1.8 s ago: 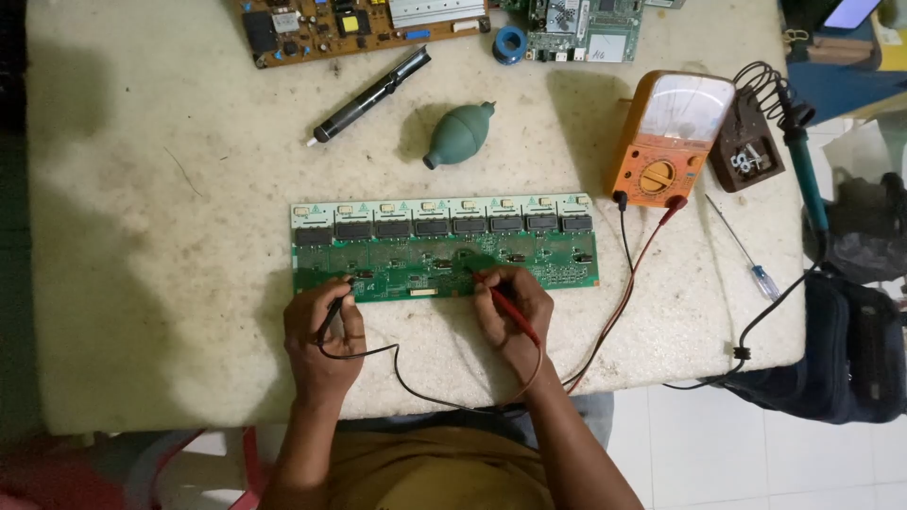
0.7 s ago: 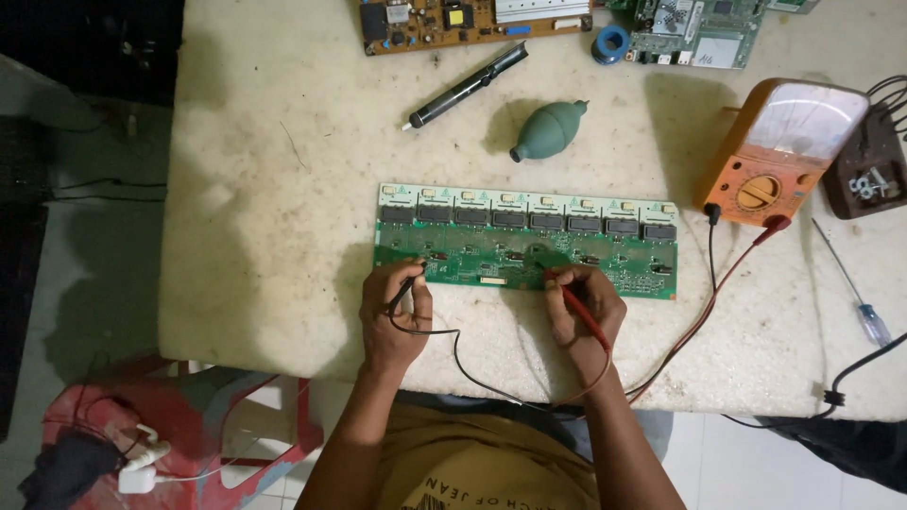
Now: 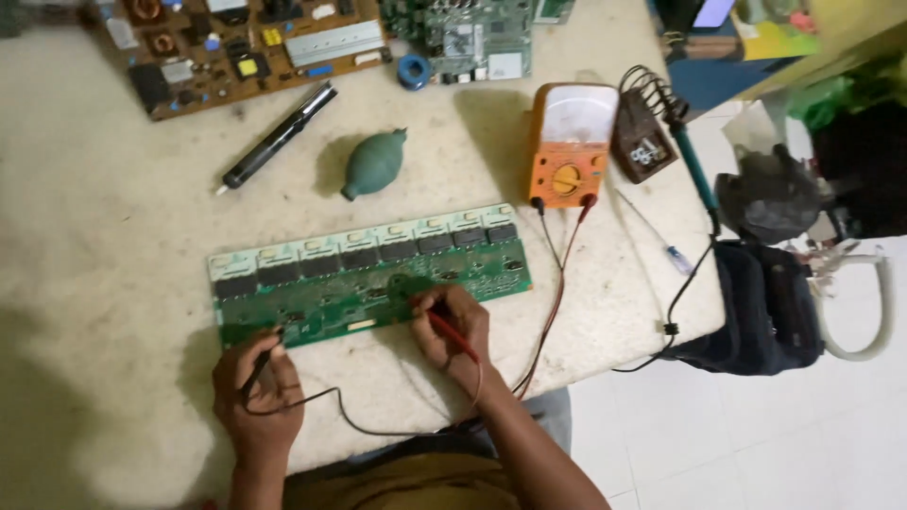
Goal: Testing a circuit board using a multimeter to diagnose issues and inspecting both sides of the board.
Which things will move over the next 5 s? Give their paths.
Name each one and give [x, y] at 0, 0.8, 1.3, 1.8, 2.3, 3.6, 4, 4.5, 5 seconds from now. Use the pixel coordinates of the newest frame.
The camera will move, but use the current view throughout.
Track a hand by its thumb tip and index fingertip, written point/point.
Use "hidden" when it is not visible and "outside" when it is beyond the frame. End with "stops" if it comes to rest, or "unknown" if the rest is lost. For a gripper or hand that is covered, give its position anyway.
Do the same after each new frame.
red multimeter probe: [448, 330] [435, 342] [413, 349] stops
right hand: [420, 310]/[421, 312] [398, 319]/[409, 315] [382, 323]/[386, 323] [382, 330]/[384, 331] [381, 329]/[382, 331] [407, 352]/[396, 351] [407, 348]/[394, 338] [403, 344]/[392, 333] [410, 352]/[393, 339]

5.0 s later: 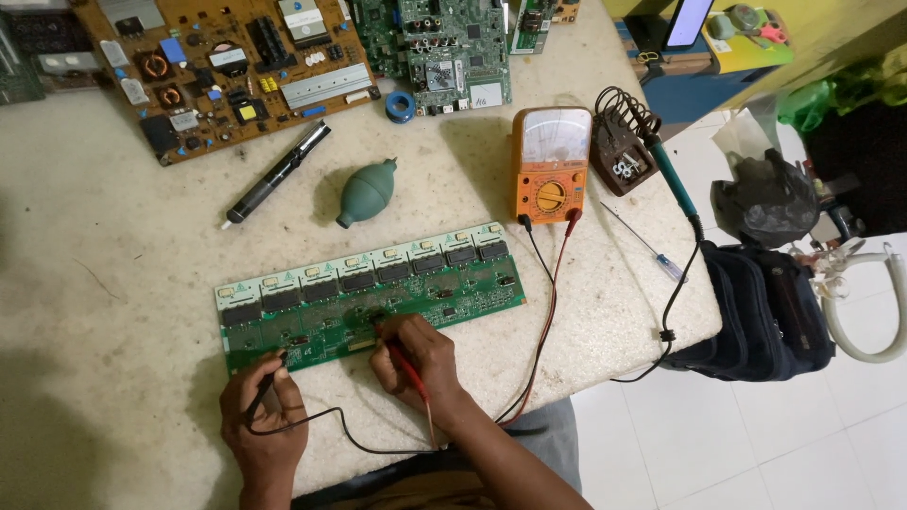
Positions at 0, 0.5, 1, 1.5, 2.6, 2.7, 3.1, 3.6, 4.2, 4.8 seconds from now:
red multimeter probe: [405, 368] [405, 369] [406, 368] [407, 369] [407, 368] [407, 368] [408, 369] [480, 335] [480, 325] [484, 362]
right hand: [407, 369]/[389, 356] [410, 368]/[390, 362] [405, 365]/[393, 351] [392, 352]/[390, 346] [409, 366]/[392, 357] [404, 362]/[392, 350] [410, 371]/[393, 357] [450, 314]/[457, 310] [452, 302]/[460, 296] [455, 339]/[461, 335]

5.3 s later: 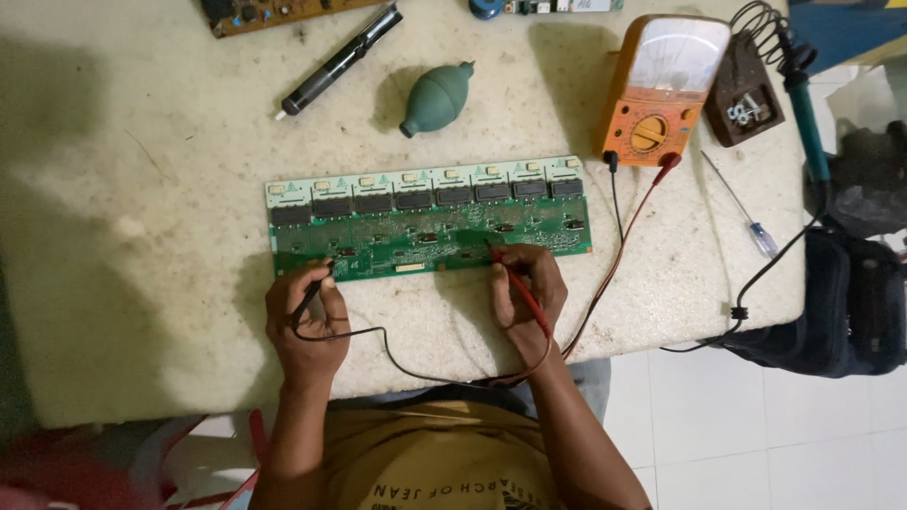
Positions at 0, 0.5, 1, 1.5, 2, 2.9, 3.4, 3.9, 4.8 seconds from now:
red multimeter probe: [526, 295] [498, 286] [494, 282] [494, 280] [497, 285] [495, 286] [495, 285] [494, 285] [530, 289]
right hand: [495, 261]/[504, 260] [467, 254]/[476, 256] [466, 255]/[473, 255] [465, 253]/[471, 252] [475, 256]/[476, 256] [473, 258]/[476, 259] [473, 258]/[475, 258] [472, 259]/[474, 259] [503, 253]/[510, 258]

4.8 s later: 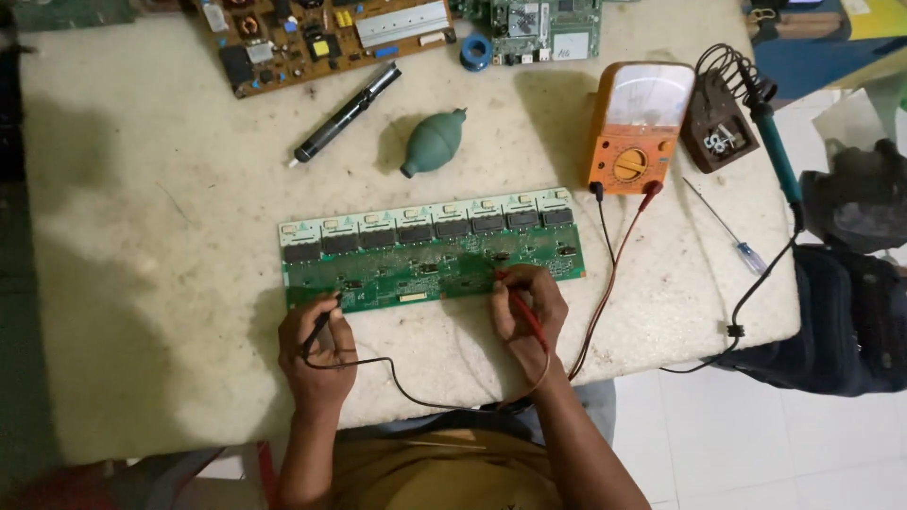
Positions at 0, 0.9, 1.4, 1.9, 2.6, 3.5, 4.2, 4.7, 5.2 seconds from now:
red multimeter probe: [526, 312] [526, 308] [526, 306] [526, 305] [525, 308] [572, 301] stops
right hand: [499, 278]/[505, 283] [499, 279]/[506, 279] [505, 280]/[510, 281] [509, 283]/[507, 286] [507, 281]/[511, 282] [550, 276]/[551, 272] stops

